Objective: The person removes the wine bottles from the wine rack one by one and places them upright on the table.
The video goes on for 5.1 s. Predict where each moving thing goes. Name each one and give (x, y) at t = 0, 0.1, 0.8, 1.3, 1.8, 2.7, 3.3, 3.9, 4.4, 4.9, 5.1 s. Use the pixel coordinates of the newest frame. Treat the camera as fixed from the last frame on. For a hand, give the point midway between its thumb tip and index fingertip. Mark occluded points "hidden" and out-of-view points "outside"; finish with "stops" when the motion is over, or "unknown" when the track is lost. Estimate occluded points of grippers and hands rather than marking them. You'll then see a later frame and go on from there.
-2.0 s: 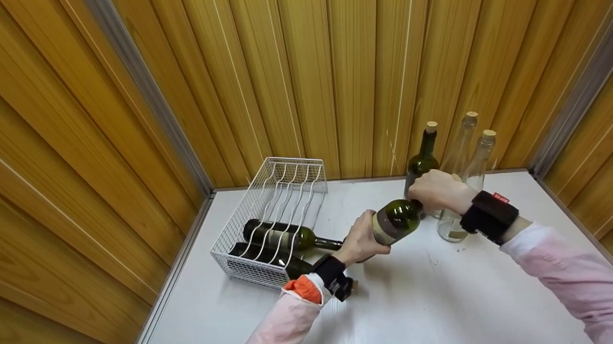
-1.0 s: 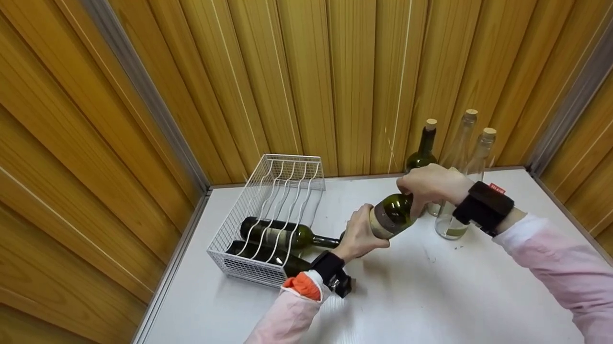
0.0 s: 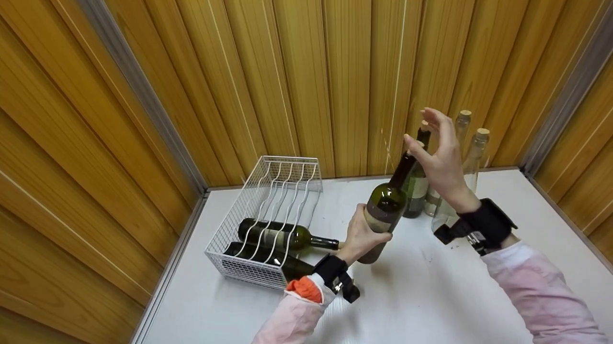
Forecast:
dark green wine bottle: (385, 208) (384, 208) (384, 209) (386, 212) (387, 214) (408, 211) (422, 205) (427, 201) stops
right hand: (419, 128) (422, 129) (390, 158) (388, 162) (392, 170) (412, 172) (431, 168) (437, 166) (433, 165) stops

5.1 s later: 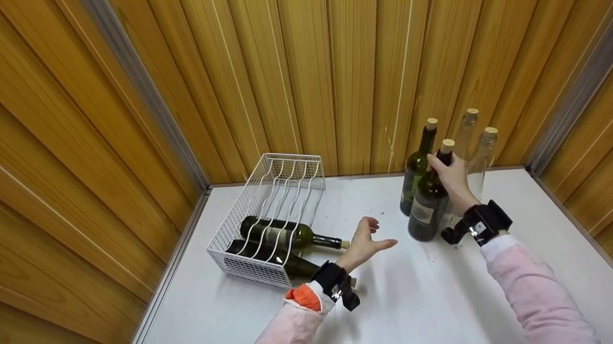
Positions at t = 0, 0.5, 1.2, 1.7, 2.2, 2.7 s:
left hand: (392, 236) (388, 228) (329, 206) (259, 209) unknown
right hand: (436, 161) (447, 144) (408, 166) (374, 200) (369, 209) (357, 218)

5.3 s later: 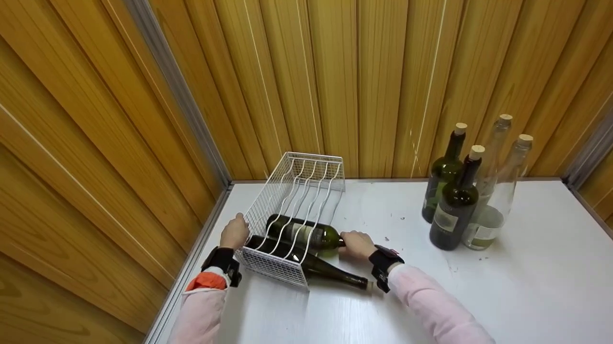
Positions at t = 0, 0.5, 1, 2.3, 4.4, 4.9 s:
dark green wine bottle: hidden (328, 238) (341, 238) (380, 227) hidden hidden
left hand: (250, 226) (250, 225) (249, 225) (250, 226) (262, 200) (356, 212)

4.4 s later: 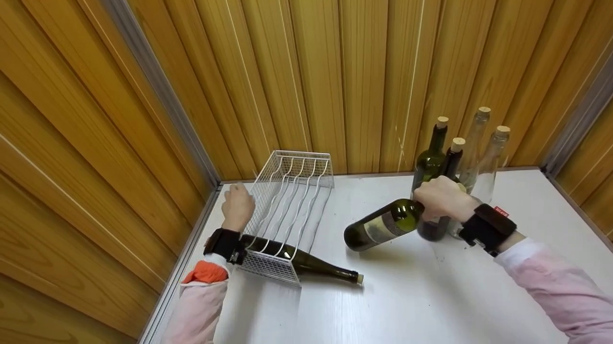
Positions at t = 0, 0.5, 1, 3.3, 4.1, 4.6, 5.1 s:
dark green wine bottle: hidden hidden (389, 223) (384, 225) (378, 215) (376, 209) (375, 207)
left hand: (251, 199) (344, 207) (380, 231) (382, 238) (381, 230) (381, 225) (382, 224)

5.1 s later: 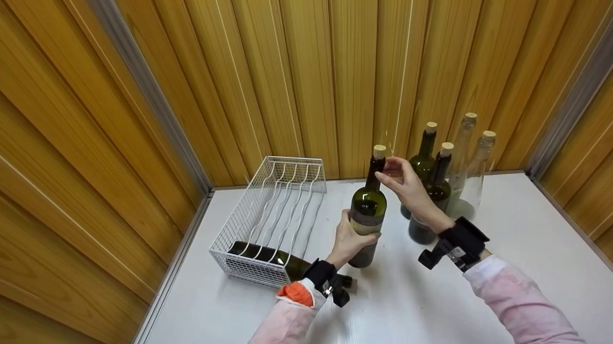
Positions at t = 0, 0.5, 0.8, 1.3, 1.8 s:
right hand: (389, 170) (377, 170) (371, 171) (378, 178) (383, 178)

